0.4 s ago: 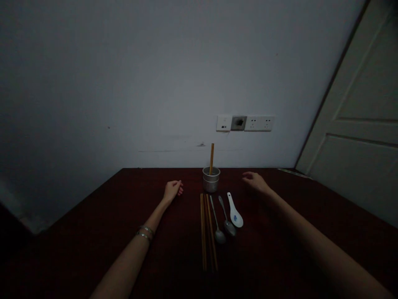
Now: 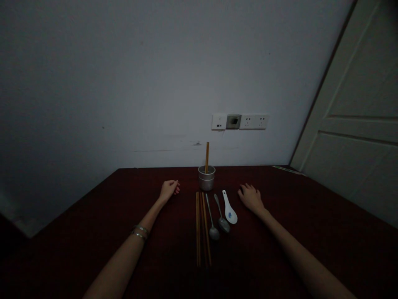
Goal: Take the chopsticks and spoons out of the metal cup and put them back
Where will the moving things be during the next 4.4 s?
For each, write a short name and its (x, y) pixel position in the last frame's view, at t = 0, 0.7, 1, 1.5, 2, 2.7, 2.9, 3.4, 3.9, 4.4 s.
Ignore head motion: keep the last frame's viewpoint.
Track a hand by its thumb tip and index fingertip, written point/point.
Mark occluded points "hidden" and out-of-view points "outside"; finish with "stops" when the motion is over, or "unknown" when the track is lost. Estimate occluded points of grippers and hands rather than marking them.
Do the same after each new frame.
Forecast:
pair of wooden chopsticks: (198, 228) (198, 228) (198, 228) (198, 229) (196, 229) (194, 219) (197, 210) (202, 203) (206, 198) (206, 197)
left hand: (179, 181)/(179, 186) (199, 200)/(194, 203) (200, 201)/(194, 201) (201, 202)/(195, 203) (200, 201)/(195, 200) (199, 189)/(194, 192) (199, 181)/(196, 184) (203, 178)/(200, 182) (207, 176)/(203, 179) (209, 173)/(209, 172)
right hand: (240, 190)/(241, 186) (239, 190)/(240, 186) (239, 190)/(240, 186) (240, 190)/(241, 186) (240, 190)/(240, 186) (242, 181)/(241, 178) (228, 171)/(224, 169) (193, 202)/(192, 200) (199, 198)/(196, 198) (202, 201)/(196, 197)

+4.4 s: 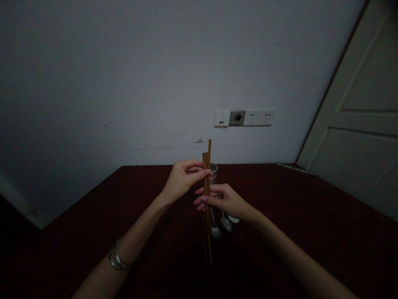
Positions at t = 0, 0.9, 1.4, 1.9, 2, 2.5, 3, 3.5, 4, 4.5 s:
pair of wooden chopsticks: (207, 195) (212, 190) (213, 189) (214, 196) (214, 196) (213, 196) (213, 191) (207, 189) (205, 186) (205, 187)
left hand: (210, 171)/(210, 170) (218, 175)/(219, 174) (219, 177)/(221, 174) (219, 178)/(221, 174) (219, 178)/(221, 174) (220, 179)/(222, 177) (219, 179)/(221, 177) (212, 172)/(214, 171) (208, 167)/(210, 166) (207, 167)/(206, 158)
right hand: (202, 199)/(196, 195) (220, 167)/(216, 152) (217, 169)/(212, 158) (217, 168)/(211, 160) (217, 169)/(211, 160) (217, 169)/(212, 161) (217, 169)/(211, 163) (218, 173)/(213, 170) (205, 185)/(204, 187) (203, 184)/(202, 187)

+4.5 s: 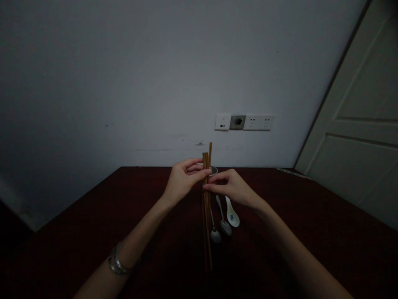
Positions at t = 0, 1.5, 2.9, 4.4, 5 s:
left hand: (210, 172)/(208, 162) (180, 182)/(180, 183) (181, 182)/(180, 184) (180, 183)/(181, 184) (202, 198)/(198, 201)
right hand: (205, 188)/(204, 190) (213, 156)/(213, 159) (210, 163)/(212, 160) (252, 193)/(250, 190) (252, 193)/(250, 190)

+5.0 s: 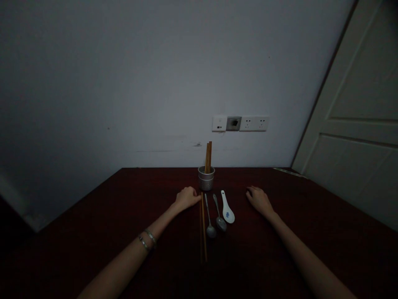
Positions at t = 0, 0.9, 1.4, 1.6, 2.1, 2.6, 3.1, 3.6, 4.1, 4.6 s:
pair of wooden chopsticks: (203, 228) (202, 228) (202, 223) (200, 217) (203, 211) (204, 207) (206, 199) (206, 194) (208, 193) (209, 194)
left hand: (200, 196)/(196, 199) (204, 203)/(198, 202) (203, 198)/(199, 202) (203, 189)/(200, 192) (205, 179)/(201, 184) (204, 178)/(200, 183) (209, 173)/(211, 168) (208, 172)/(210, 168) (212, 174)/(215, 169) (215, 179)/(218, 174)
right hand: (248, 192)/(247, 189) (248, 192)/(247, 189) (248, 192)/(247, 189) (252, 183)/(250, 181) (205, 195)/(200, 186) (196, 197)/(198, 199) (203, 198)/(196, 194) (203, 200)/(198, 194) (219, 159)/(211, 150) (213, 167)/(207, 160)

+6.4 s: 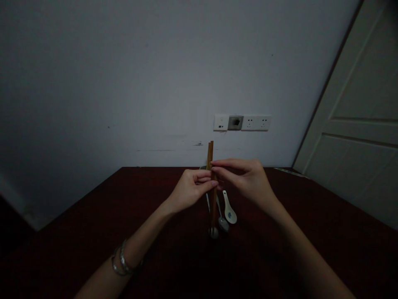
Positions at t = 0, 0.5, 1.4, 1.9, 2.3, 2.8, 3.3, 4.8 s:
pair of wooden chopsticks: (213, 199) (200, 191) (200, 188) (202, 186) (208, 171) (208, 140) (206, 146) (207, 157)
left hand: (220, 184)/(225, 181) (205, 172)/(209, 171) (200, 167)/(202, 164) (203, 168)/(204, 165) (211, 154)/(212, 154) (211, 123)/(210, 122) (208, 133)/(207, 132) (210, 150)/(210, 149)
right hand: (217, 170)/(211, 164) (207, 194)/(204, 194) (196, 187)/(197, 188) (199, 187)/(199, 186) (209, 172)/(207, 170) (247, 175)/(248, 176) (251, 180)/(250, 181) (251, 181)/(251, 181)

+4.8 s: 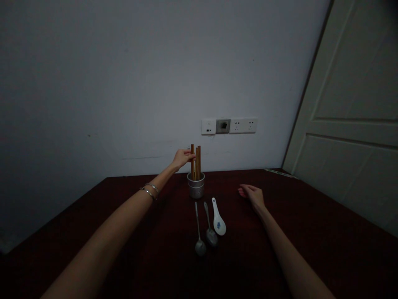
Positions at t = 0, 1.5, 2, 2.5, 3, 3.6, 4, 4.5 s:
left hand: (197, 156)/(196, 155) (194, 161)/(195, 160) (194, 164)/(194, 163) (177, 161)/(178, 162) (192, 205)/(193, 205) (195, 226)/(202, 225) (193, 227)/(203, 228) (195, 226)/(194, 230)

